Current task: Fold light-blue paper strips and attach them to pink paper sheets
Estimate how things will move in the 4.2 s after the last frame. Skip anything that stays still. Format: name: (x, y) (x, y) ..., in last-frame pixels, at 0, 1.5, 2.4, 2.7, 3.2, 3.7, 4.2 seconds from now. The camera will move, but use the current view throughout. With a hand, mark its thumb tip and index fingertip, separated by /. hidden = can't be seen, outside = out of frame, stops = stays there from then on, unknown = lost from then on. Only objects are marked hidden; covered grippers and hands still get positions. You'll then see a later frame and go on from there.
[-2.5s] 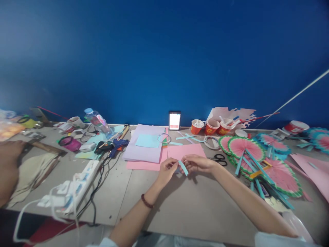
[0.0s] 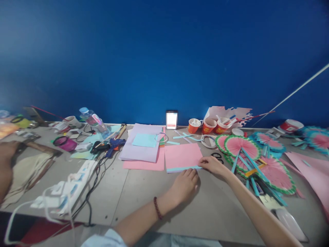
right hand: (199, 165)/(201, 169) (199, 165)/(199, 168) (199, 166)/(200, 166) (200, 166)/(203, 165) (209, 159)/(206, 160) (201, 177)/(195, 167) (202, 176)/(197, 167)

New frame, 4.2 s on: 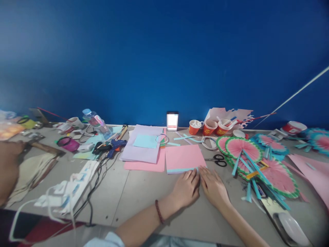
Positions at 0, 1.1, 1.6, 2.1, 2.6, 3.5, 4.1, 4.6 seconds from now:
light-blue paper strip: (195, 169) (195, 170) (193, 173) (178, 164) (177, 160) (173, 160) stops
pink paper sheet: (185, 157) (187, 158) (184, 159) (195, 179) (192, 176) (187, 175) stops
lavender paper strip: (185, 139) (185, 139) (185, 139) (185, 139) (185, 139) (186, 140) (148, 140) (143, 136)
left hand: (199, 190)/(200, 175) (182, 185)/(183, 171) (177, 179)/(181, 175) (181, 183)/(182, 173) (179, 180)/(179, 167) (178, 164)/(181, 162) (156, 126)/(158, 131) (154, 131)/(152, 139)
right hand: (203, 178)/(197, 169) (202, 178)/(196, 169) (199, 184)/(196, 173) (194, 209)/(187, 199) (201, 152)/(197, 149) (188, 144)/(187, 145) (173, 145)/(172, 148) (166, 142)/(164, 144)

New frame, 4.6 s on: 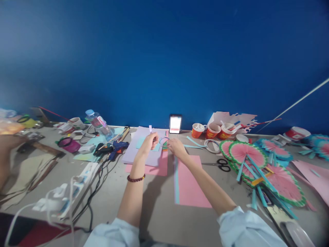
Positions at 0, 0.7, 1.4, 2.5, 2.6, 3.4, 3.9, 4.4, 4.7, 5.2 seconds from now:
lavender paper strip: (151, 140) (168, 138) (185, 142) (184, 154) (183, 155) (189, 151) (193, 152) (198, 147) (199, 149) (201, 155)
thin white tape roll: (165, 143) (181, 140) (183, 144) (183, 140) (186, 139) (184, 142) (187, 142) (191, 141) (193, 142) (199, 141)
left hand: (158, 133)/(156, 141) (163, 136)/(161, 146) (178, 144)/(179, 137) (179, 145)/(179, 139) (178, 141)/(178, 137) (178, 137)/(177, 138) (182, 139)/(180, 140) (184, 145)/(186, 144) (185, 149)/(184, 154) (191, 148)/(186, 148)
right hand: (169, 145)/(167, 146) (185, 145)/(184, 145) (183, 148)/(181, 143) (187, 141)/(187, 142) (187, 140)/(189, 139) (178, 150)/(186, 135) (181, 153)/(192, 132) (186, 148)/(197, 131) (188, 149)/(200, 134) (191, 149)/(202, 134)

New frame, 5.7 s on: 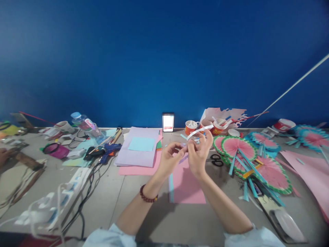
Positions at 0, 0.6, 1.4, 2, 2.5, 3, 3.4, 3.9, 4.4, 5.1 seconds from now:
lavender paper strip: (182, 155) (164, 145) (170, 143) (170, 146) (170, 147) (171, 147) stops
thin white tape roll: (195, 139) (182, 145) (177, 153) (177, 155) (177, 155) (179, 154) stops
left hand: (186, 148)/(184, 149) (166, 137)/(163, 135) (170, 139)/(169, 138) (172, 140)/(169, 139) (172, 141)/(172, 142) (172, 143)/(173, 144) stops
right hand: (191, 140)/(204, 128) (186, 136)/(187, 137) (177, 144)/(177, 147) (174, 145)/(175, 148) (174, 145)/(175, 148) (174, 145)/(176, 149) stops

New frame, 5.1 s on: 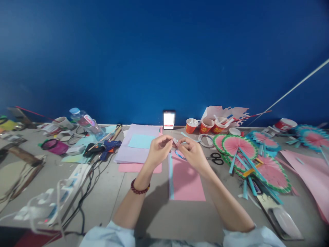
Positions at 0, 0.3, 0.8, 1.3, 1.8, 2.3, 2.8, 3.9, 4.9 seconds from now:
thin white tape roll: (180, 151) (180, 151) (179, 150) (180, 149) (181, 144) (181, 143) (180, 144) stops
right hand: (176, 144)/(179, 148) (176, 145)/(178, 148) (174, 144)/(176, 147) (176, 144)/(177, 147) (176, 142)/(176, 144) (175, 141)/(178, 141) (175, 141)/(177, 142) (178, 142)/(178, 137) (179, 142)/(179, 136)

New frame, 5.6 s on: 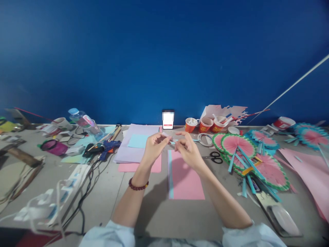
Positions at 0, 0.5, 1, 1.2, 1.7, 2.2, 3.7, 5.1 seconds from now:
lavender paper strip: (171, 142) (171, 142) (173, 142) (172, 142) (171, 142) (172, 142) (171, 124) (168, 127)
thin white tape roll: (176, 144) (176, 144) (176, 145) (175, 145) (175, 145) (175, 144) (177, 138) (179, 136)

